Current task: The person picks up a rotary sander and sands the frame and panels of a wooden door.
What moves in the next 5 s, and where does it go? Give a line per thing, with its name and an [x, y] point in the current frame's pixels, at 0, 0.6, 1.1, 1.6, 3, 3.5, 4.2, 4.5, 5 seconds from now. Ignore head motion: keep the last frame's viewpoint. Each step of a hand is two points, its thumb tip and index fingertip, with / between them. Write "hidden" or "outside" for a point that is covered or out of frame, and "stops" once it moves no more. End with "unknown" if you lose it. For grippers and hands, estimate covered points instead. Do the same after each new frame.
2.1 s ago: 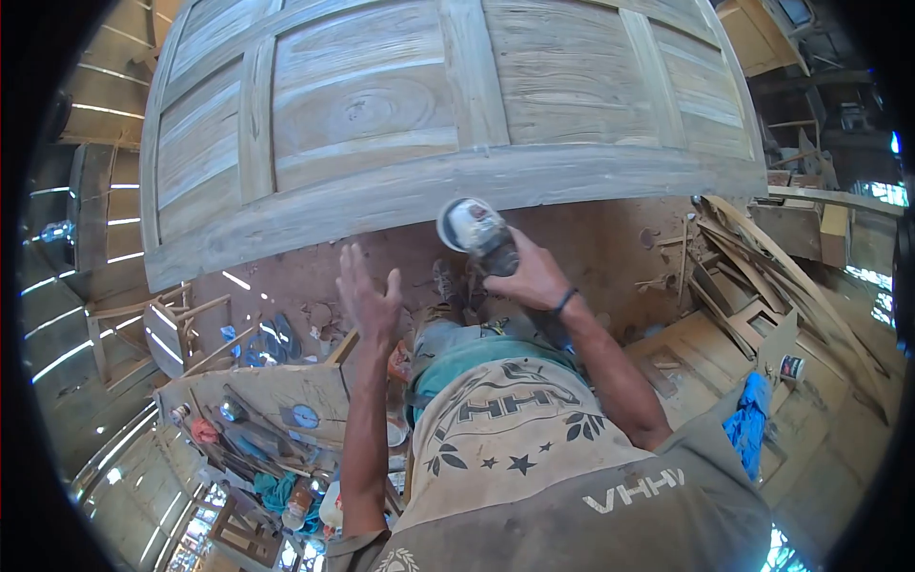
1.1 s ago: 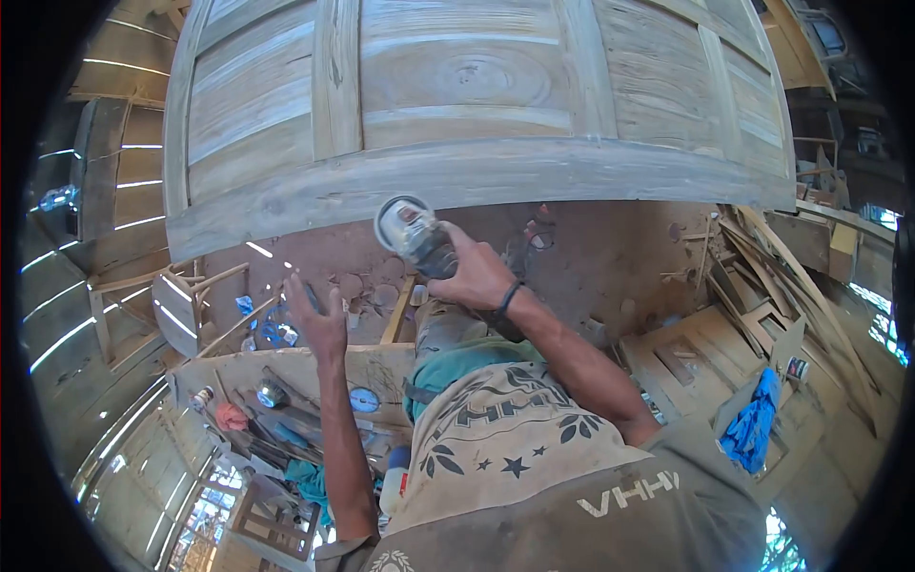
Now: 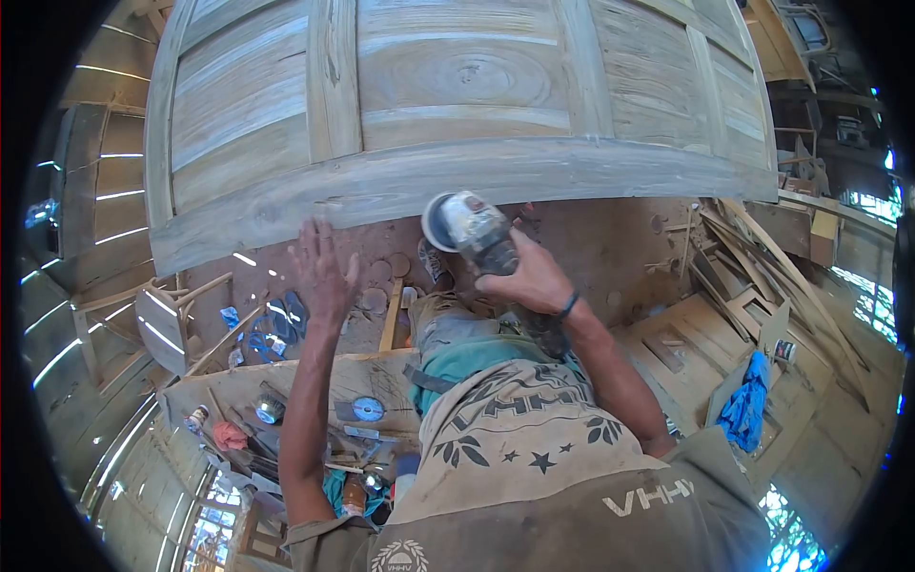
grey corded rotary disc sander: [489, 245] [503, 260] [385, 288] [536, 252] [729, 231] [758, 230] [789, 228] [770, 223] [745, 217]
left hand: [354, 257]/[324, 216] [369, 268]/[345, 225] [294, 320]/[256, 314] unknown
right hand: [482, 285]/[490, 241] [489, 286]/[508, 240] [399, 315]/[398, 252] [530, 284]/[553, 230] [726, 247]/[728, 228] [755, 236]/[756, 226] [787, 232]/[784, 228] [773, 235]/[767, 230] [752, 239]/[743, 210]

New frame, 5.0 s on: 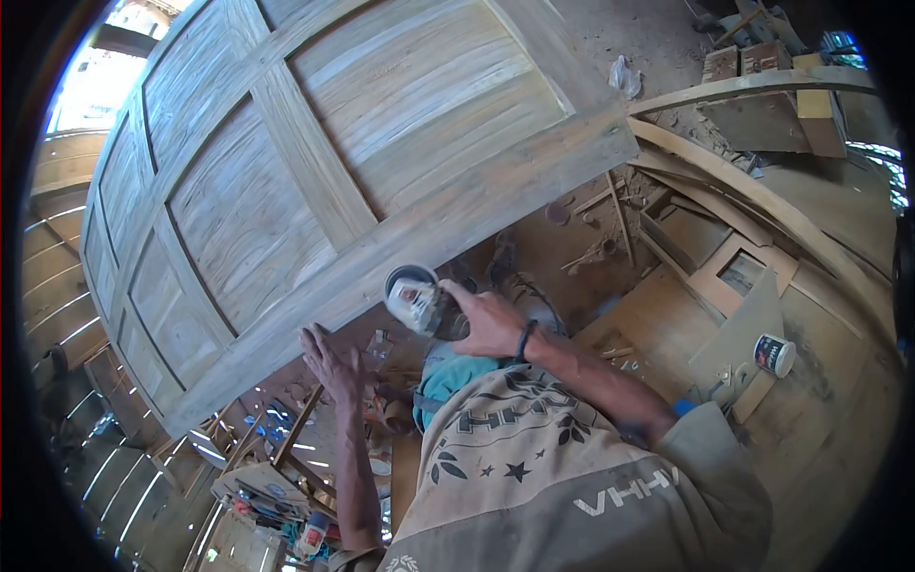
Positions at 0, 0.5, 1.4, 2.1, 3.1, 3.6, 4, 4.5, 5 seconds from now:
grey corded rotary disc sander: [433, 312] [578, 203] [555, 229] [564, 184] [475, 243] [380, 287] [518, 211] [599, 197] [423, 290]
left hand: [352, 349]/[311, 326] [451, 283]/[420, 237] [436, 286]/[403, 254] [423, 260]/[388, 234] [375, 298]/[349, 274] [311, 330]/[287, 326] [413, 267]/[383, 236] [466, 274]/[446, 236] [326, 337]/[296, 327]
right hand: [458, 345]/[451, 284] [586, 237]/[588, 181] [559, 264]/[564, 222] [569, 219]/[572, 166] [481, 279]/[482, 222] [405, 319]/[397, 262] [513, 246]/[526, 194] [586, 222]/[589, 211] [443, 320]/[436, 260]

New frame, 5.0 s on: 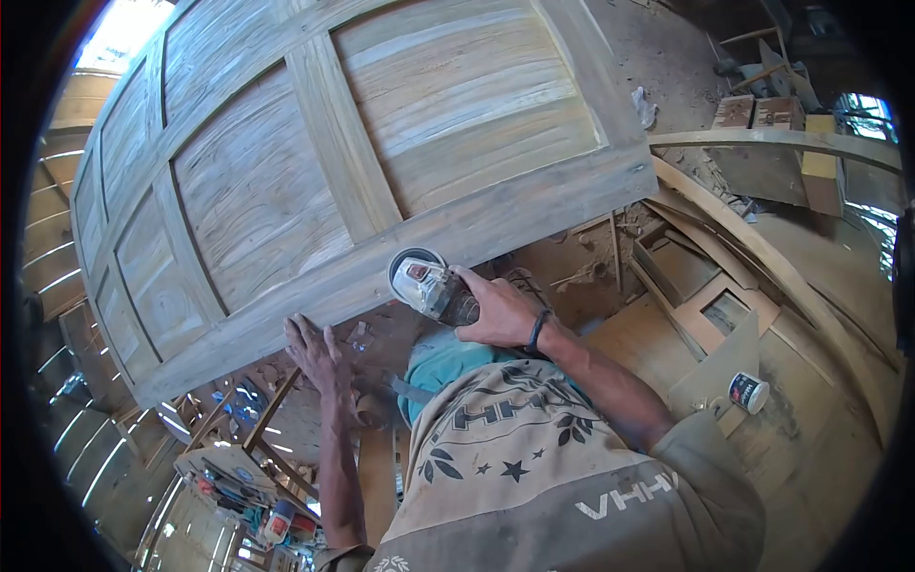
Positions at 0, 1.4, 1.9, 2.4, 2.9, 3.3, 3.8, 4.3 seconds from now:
grey corded rotary disc sander: [445, 296] [679, 189] [675, 148] [651, 88] [627, 19] [618, 1] [651, 55] outside
left hand: [326, 329]/[295, 313] [440, 257]/[391, 253] [450, 243]/[396, 244] [454, 236]/[399, 249] [579, 194]/[527, 221] unknown
right hand: [462, 328]/[459, 267] [683, 215]/[679, 181] [684, 174]/[674, 137] [673, 115]/[653, 85] [653, 38]/[627, 21] [641, 21]/[617, 9] [685, 71]/[645, 47] outside

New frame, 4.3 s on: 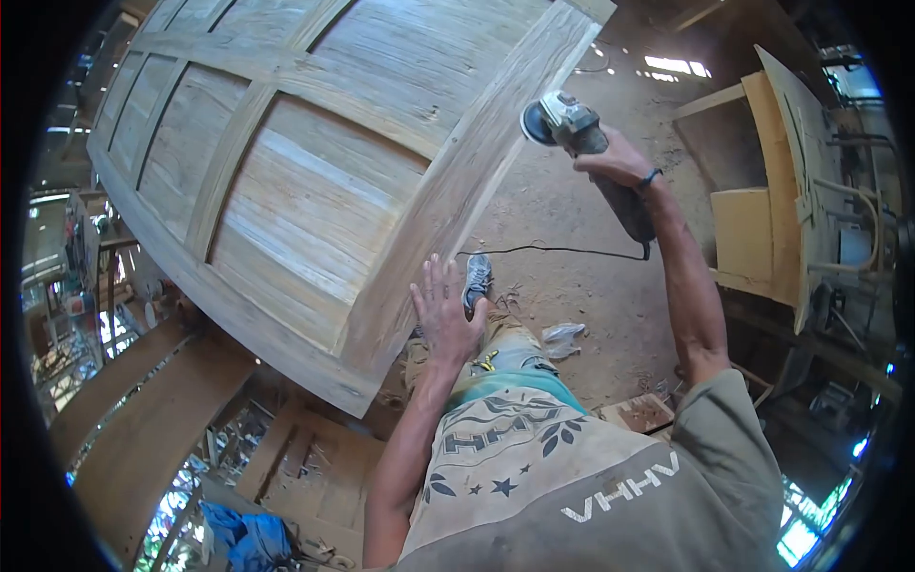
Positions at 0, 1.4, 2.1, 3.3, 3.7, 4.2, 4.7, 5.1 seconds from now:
grey corded rotary disc sander: [580, 134] [388, 384] [498, 176] [377, 371] [434, 237] [528, 110] [433, 261] [355, 389]
left hand: [480, 305]/[448, 264] [342, 434]/[313, 433] [425, 299]/[381, 279] [362, 435]/[341, 435] [391, 329]/[353, 320] [455, 241]/[414, 220] [381, 355]/[345, 348] [359, 442]/[343, 444]
right hand: [576, 164]/[573, 150] [417, 404]/[392, 364] [520, 209]/[500, 166] [407, 390]/[378, 349] [459, 264]/[433, 215] [542, 144]/[532, 116] [452, 295]/[436, 254] [380, 403]/[348, 360]

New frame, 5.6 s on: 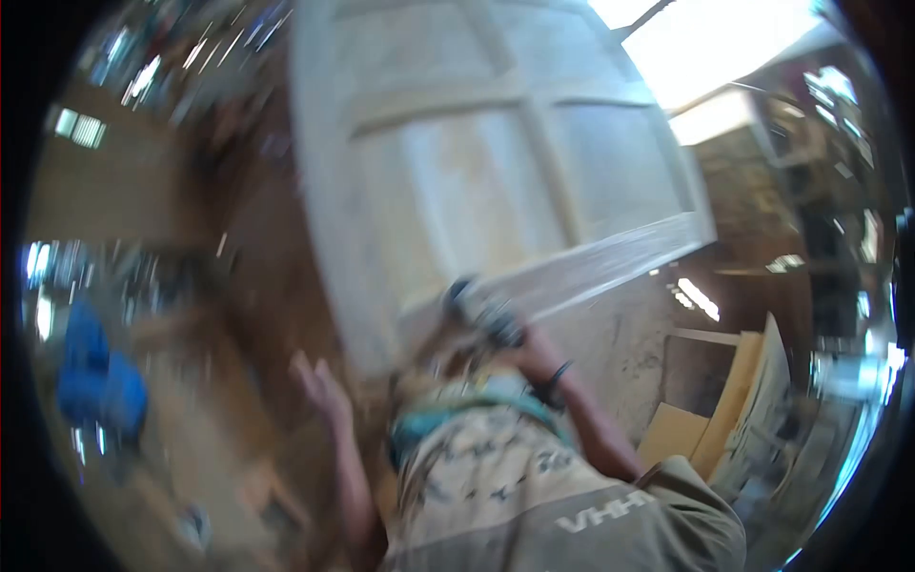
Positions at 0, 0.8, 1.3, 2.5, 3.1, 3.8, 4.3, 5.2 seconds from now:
grey corded rotary disc sander: [495, 320] [642, 264] [705, 240] [640, 270] [647, 279] [695, 264] [626, 308] [712, 264]
left hand: [319, 364]/[299, 355] [436, 310]/[388, 311] [519, 292]/[468, 288] [511, 293]/[464, 290] [565, 293]/[537, 273] [645, 302]/[638, 272] [541, 341]/[524, 307] [655, 297]/[655, 266]
right hand: [491, 357]/[494, 322] [650, 290]/[647, 257] [705, 255]/[702, 244] [648, 294]/[643, 270] [658, 303]/[650, 274] [694, 282]/[690, 270] [638, 328]/[630, 293] [715, 280]/[709, 270]

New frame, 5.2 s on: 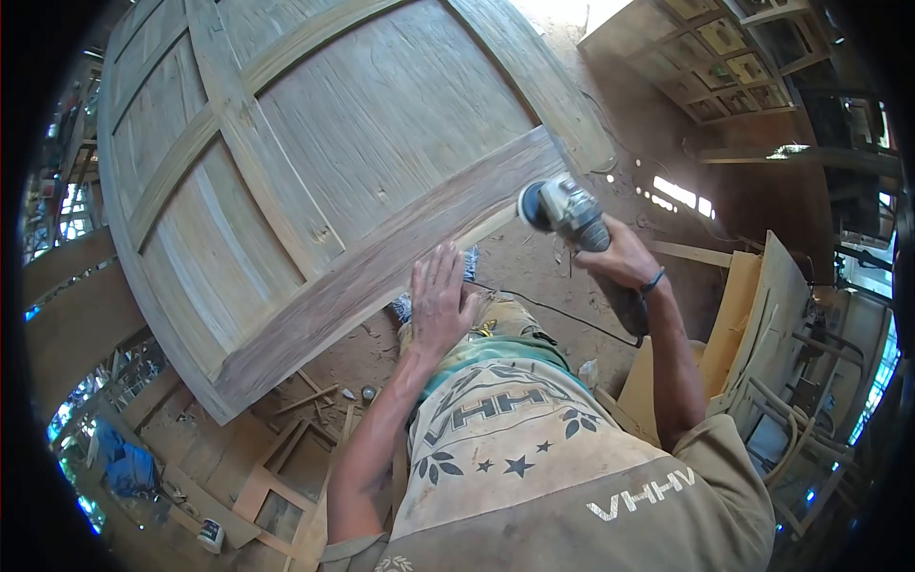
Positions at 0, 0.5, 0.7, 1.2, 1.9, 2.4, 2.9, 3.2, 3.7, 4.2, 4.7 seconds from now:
grey corded rotary disc sander: [580, 222] [524, 257] [556, 239] [527, 258] [556, 254] [413, 338] [505, 222] [613, 199] [580, 109] [526, 20] [575, 93]
left hand: [471, 298]/[459, 253] [398, 339]/[370, 302] [418, 321]/[393, 281] [412, 314]/[376, 274] [460, 319]/[447, 272] [337, 374]/[299, 344] [292, 336]/[255, 341] [372, 267]/[325, 254] [370, 256]/[322, 252] [366, 252]/[319, 252] [363, 248]/[317, 250]
right hand: [578, 260]/[581, 230] [530, 299]/[536, 262] [554, 281]/[558, 245] [541, 295]/[541, 244] [552, 288]/[560, 259] [431, 369]/[432, 310] [508, 259]/[516, 219] [607, 229]/[612, 200] [585, 139]/[582, 115] [521, 37]/[525, 29] [593, 122]/[581, 94]

